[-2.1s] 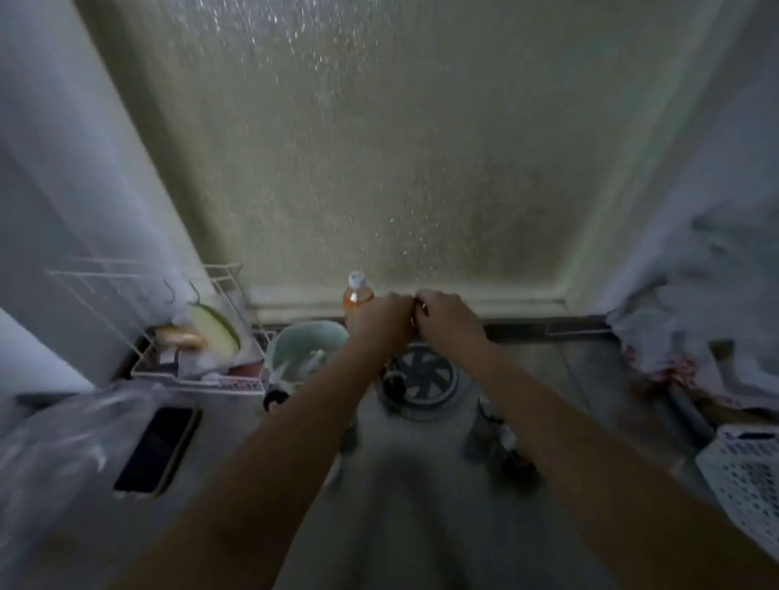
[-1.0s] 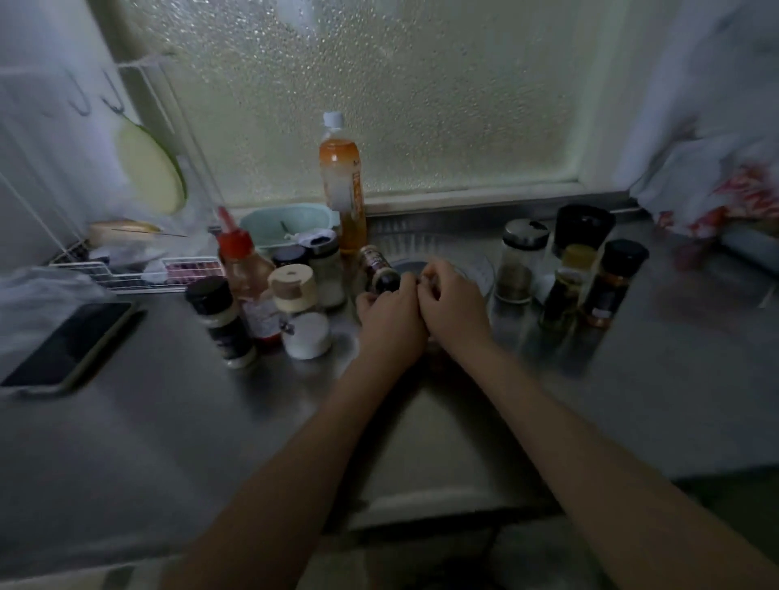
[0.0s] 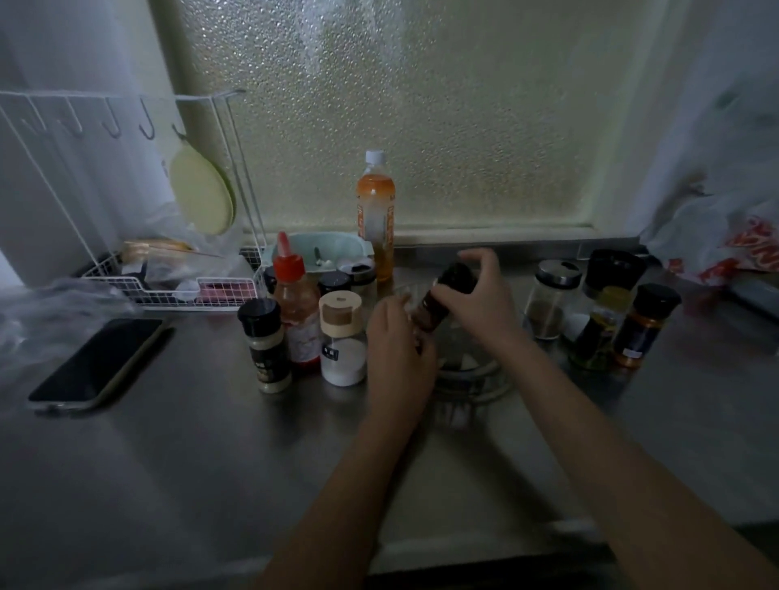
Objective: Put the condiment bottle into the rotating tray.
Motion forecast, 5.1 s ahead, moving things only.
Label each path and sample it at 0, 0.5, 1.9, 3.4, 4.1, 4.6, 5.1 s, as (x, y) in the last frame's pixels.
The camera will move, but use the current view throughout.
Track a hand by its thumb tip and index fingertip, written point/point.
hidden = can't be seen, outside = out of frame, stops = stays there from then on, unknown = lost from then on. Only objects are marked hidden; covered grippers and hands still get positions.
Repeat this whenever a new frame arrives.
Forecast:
black-capped spice jar with dark label: (443, 296) (432, 304) (429, 302) (464, 313) stops
steel-lidded shaker of brown spice: (550, 299) (550, 299) (470, 295) stops
beige-lidded jar of white seasoning: (343, 338) (343, 338) (343, 338) (390, 278) (425, 287) (442, 256) (442, 256)
yellow-capped bottle of dark sauce: (599, 326) (599, 326) (599, 326) (510, 295) (520, 303) stops
black-capped jar of pale spice: (265, 346) (265, 346) (265, 346) (265, 346) (265, 346) (287, 326) (308, 308)
black-capped jar of red spice: (643, 326) (643, 326) (643, 326) (643, 326) (643, 326) (626, 318) (611, 311)
left hand: (426, 338)/(413, 300) (460, 310)/(433, 290) (451, 302)/(429, 289) (398, 272)/(375, 239) (415, 270)/(412, 242) unknown
right hand: (433, 283)/(459, 255) (483, 267)/(487, 253) (446, 296)/(488, 241) (498, 281)/(504, 259) (551, 266)/(556, 239) unknown

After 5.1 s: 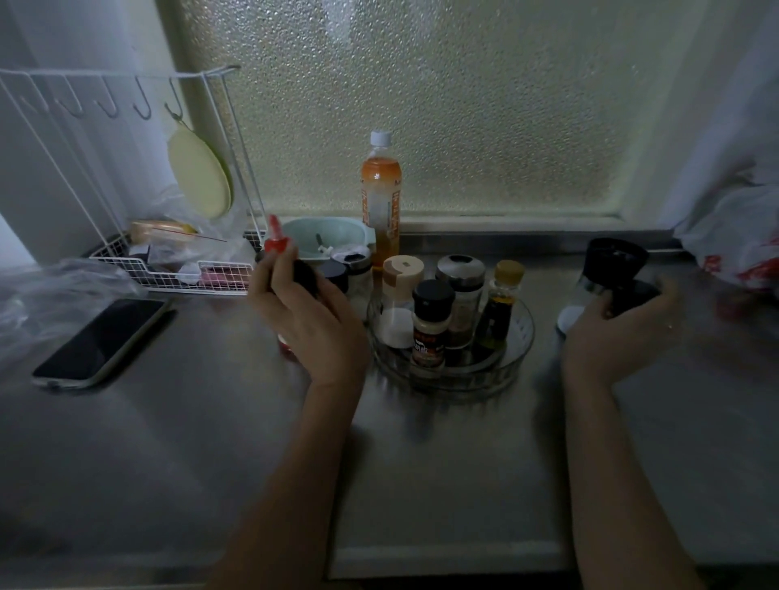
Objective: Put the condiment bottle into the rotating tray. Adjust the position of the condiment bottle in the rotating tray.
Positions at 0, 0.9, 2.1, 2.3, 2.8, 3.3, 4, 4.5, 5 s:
black-capped jar of pale spice: (298, 298) (398, 299) (420, 270) stops
black-capped jar of red spice: (627, 314) (528, 285) (497, 302) stops
black-capped jar of brown spice: (333, 280) (333, 280) (342, 292) (352, 294) (364, 275) (393, 267) (413, 241) stops
glass salt grinder with wide black top: (602, 280) (602, 280) (581, 251) (546, 248) (509, 263) (501, 265) (511, 264) stops
red-nozzled chili sauce bottle: (280, 268) (280, 268) (280, 268) (280, 268) (280, 268) (280, 268) (299, 278) (292, 279) (341, 258)
steel-lidded shaker of white seasoning: (354, 277) (354, 277) (354, 277) (354, 277) (354, 277) (354, 277) (354, 277) (347, 290) (392, 192)
left hand: (304, 275)/(280, 255) (407, 280)/(402, 262) (356, 298)/(317, 273) (370, 287)/(331, 277) (381, 267)/(363, 256) (389, 286)/(380, 253) (331, 298)/(282, 284) (326, 292)/(279, 283) (374, 278)/(327, 261)
right hand: (613, 296)/(661, 280) (514, 268)/(533, 250) (539, 264)/(580, 251) (516, 267)/(544, 248) (503, 280)/(506, 267) (518, 266)/(500, 265) (415, 242)/(413, 246) (343, 268)/(340, 235) (369, 182)/(389, 144)

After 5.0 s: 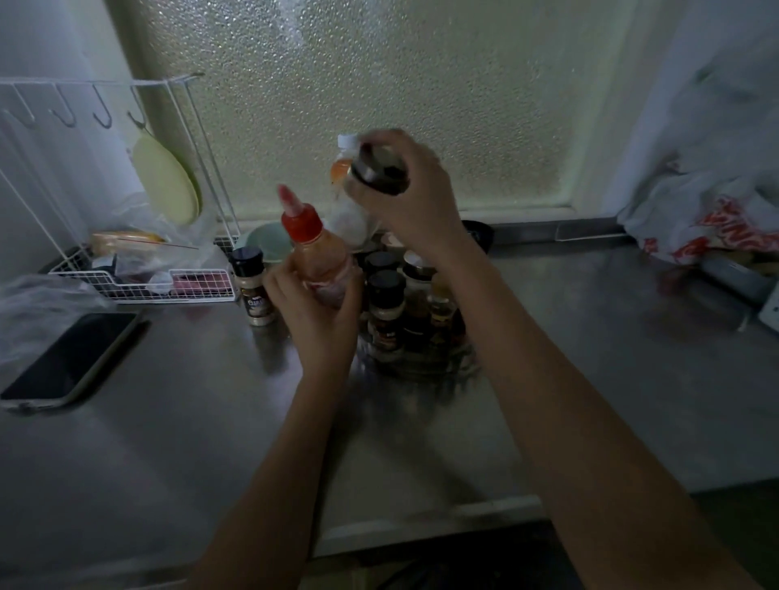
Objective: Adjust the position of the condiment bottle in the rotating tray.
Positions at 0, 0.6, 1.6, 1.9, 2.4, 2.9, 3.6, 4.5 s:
black-capped spice jar with dark label: (386, 314) (386, 314) (386, 314) (386, 314) (397, 332) (401, 319) (401, 316) (348, 317)
red-nozzled chili sauce bottle: (319, 258) (354, 258) (380, 274) (369, 273) (370, 252) stops
steel-lidded shaker of white seasoning: (368, 192) (525, 242) (512, 252) (488, 251) (496, 268) (503, 288) (496, 297) (486, 299)
left hand: (353, 275)/(306, 261) (381, 275)/(350, 260) (387, 303)/(367, 267) (384, 300)/(359, 261) (397, 317)/(393, 304) (423, 319)/(392, 303) (411, 286)/(395, 265) (442, 333)/(440, 287)
right hand: (343, 184)/(360, 147) (525, 213)/(563, 196) (518, 233)/(556, 212) (487, 236)/(523, 214) (472, 258)/(504, 230) (486, 275)/(512, 252) (480, 289)/(520, 262) (471, 292)/(511, 261)

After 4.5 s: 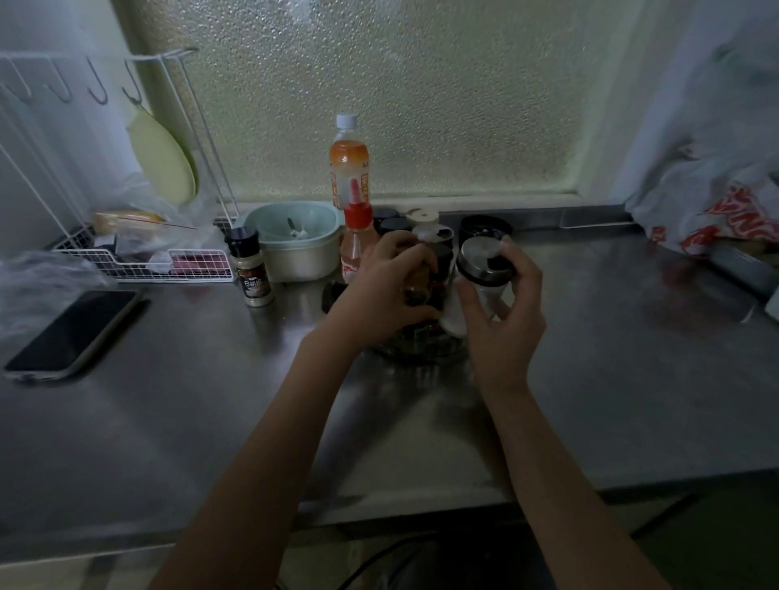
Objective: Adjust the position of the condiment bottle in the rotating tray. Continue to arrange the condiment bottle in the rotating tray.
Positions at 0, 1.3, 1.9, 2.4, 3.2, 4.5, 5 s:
clear round rotating tray: (426, 331) (426, 331) (426, 331) (426, 331) (410, 329) stops
black-capped spice jar with dark label: (341, 299) (366, 265) (399, 217) stops
yellow-capped bottle of dark sauce: (416, 296) (385, 294) stops
glass salt grinder with wide black top: (482, 249) (482, 249) (482, 249) (482, 249) (482, 249) (389, 278) (390, 279)
steel-lidded shaker of white seasoning: (477, 282) (441, 283) (426, 284) (420, 298) (350, 252) stops
black-capped spice jar with dark label: (250, 266) (250, 266) (257, 260) (266, 242) (353, 247) (456, 291) (436, 291)
left hand: (434, 316)/(434, 271) (360, 269)/(370, 230) (292, 274)/(249, 263) (296, 245)/(279, 248) (369, 259)/(350, 245) (394, 283)/(369, 284) (409, 292)/(381, 271)
right hand: (463, 275)/(504, 245) (436, 277)/(470, 245) (413, 277)/(449, 249) (403, 289)/(438, 271) (466, 293)/(464, 309) (431, 297)/(468, 268) (418, 302)/(452, 267)

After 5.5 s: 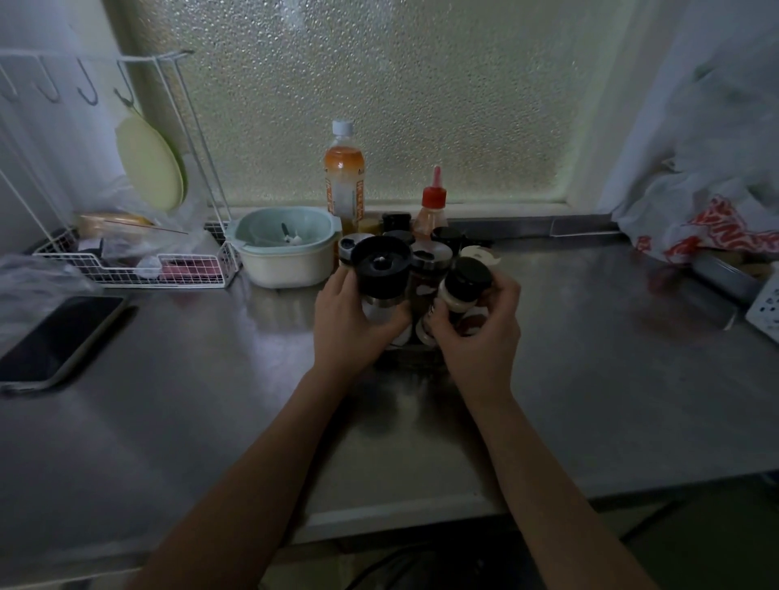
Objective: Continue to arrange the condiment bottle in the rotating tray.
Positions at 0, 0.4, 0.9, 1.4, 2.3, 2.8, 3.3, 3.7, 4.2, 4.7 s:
steel-lidded shaker of brown spice: (428, 265) (421, 274) (412, 285) (412, 307) (409, 322) stops
glass salt grinder with wide black top: (383, 287) (368, 284) (314, 287) (276, 280) (264, 283) (297, 289) (293, 282) (306, 276) (367, 276) (397, 288)
steel-lidded shaker of white seasoning: (352, 253) (352, 253) (352, 253) (352, 253) (351, 285) (406, 318) stops
black-capped spice jar with dark label: (454, 298) (421, 274) (360, 264) (323, 254) (310, 256) (349, 265) (400, 244) (400, 283) hidden hidden
left hand: (406, 300)/(381, 272) (395, 273)/(391, 265) (318, 264)/(359, 263) (269, 245)/(314, 238) (260, 250)/(312, 238) (304, 258)/(354, 245) (299, 250)/(348, 239) (325, 250)/(350, 246) (390, 286)/(379, 252) (381, 325)/(375, 322)
right hand: (435, 303)/(480, 270) (414, 280)/(438, 246) (415, 240)/(423, 235) (402, 276)/(430, 257) (338, 266)/(345, 236) (371, 245)/(379, 253) (382, 222)/(396, 202) (386, 252)/(382, 242) (343, 257)/(354, 214) (381, 280)/(379, 236)

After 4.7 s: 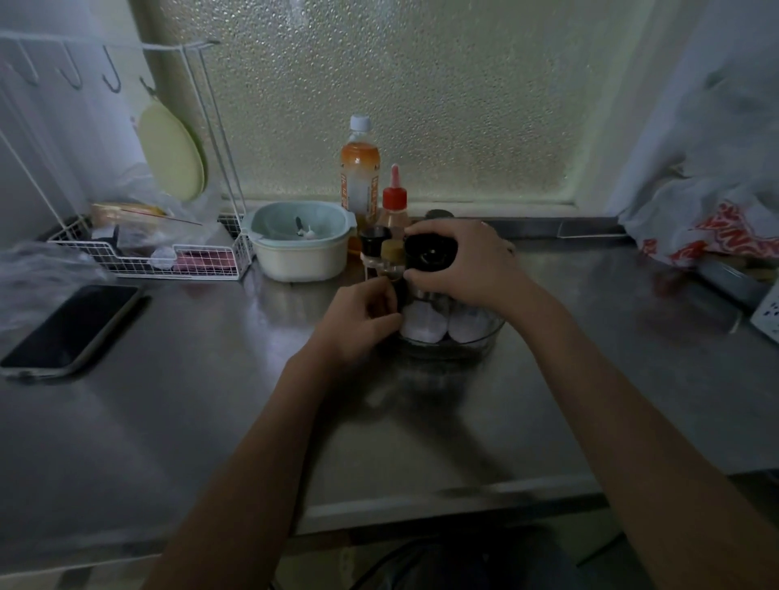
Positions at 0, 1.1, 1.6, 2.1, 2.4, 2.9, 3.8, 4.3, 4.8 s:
black-capped spice jar with dark label: (375, 251) (375, 251) (375, 251) (375, 251) (375, 251) (375, 251) (375, 251) (375, 251) (437, 300)
yellow-capped bottle of dark sauce: (393, 270) (393, 270) (393, 270) (393, 270) (393, 270) (393, 270) (393, 270) (467, 297) (485, 297)
black-capped jar of brown spice: hidden (373, 271) (377, 270) (329, 259) (319, 258) (349, 268) (388, 255) (406, 277) (411, 273)
glass salt grinder with wide black top: (427, 282) (495, 244) (495, 244) (495, 244) (495, 244) (495, 244) (489, 284) (498, 254) (498, 254)
red-nozzled chili sauce bottle: (394, 213) (394, 213) (394, 213) (407, 286) (375, 244) (377, 250) (380, 217) stops
left hand: (400, 320)/(394, 317) (358, 260)/(389, 268) (383, 276)/(378, 272) (323, 244)/(336, 247) (312, 249)/(324, 258) (353, 255)/(359, 269) (401, 260)/(385, 240) (405, 291)/(386, 267) (436, 317)/(409, 304)
right hand: (404, 275)/(402, 231) (494, 279)/(516, 248) (504, 283)/(519, 255) (387, 229)/(412, 222) (361, 194)/(377, 195) (361, 217)/(371, 209) (441, 221)/(428, 215) (461, 287)/(472, 255) (460, 307)/(491, 273)

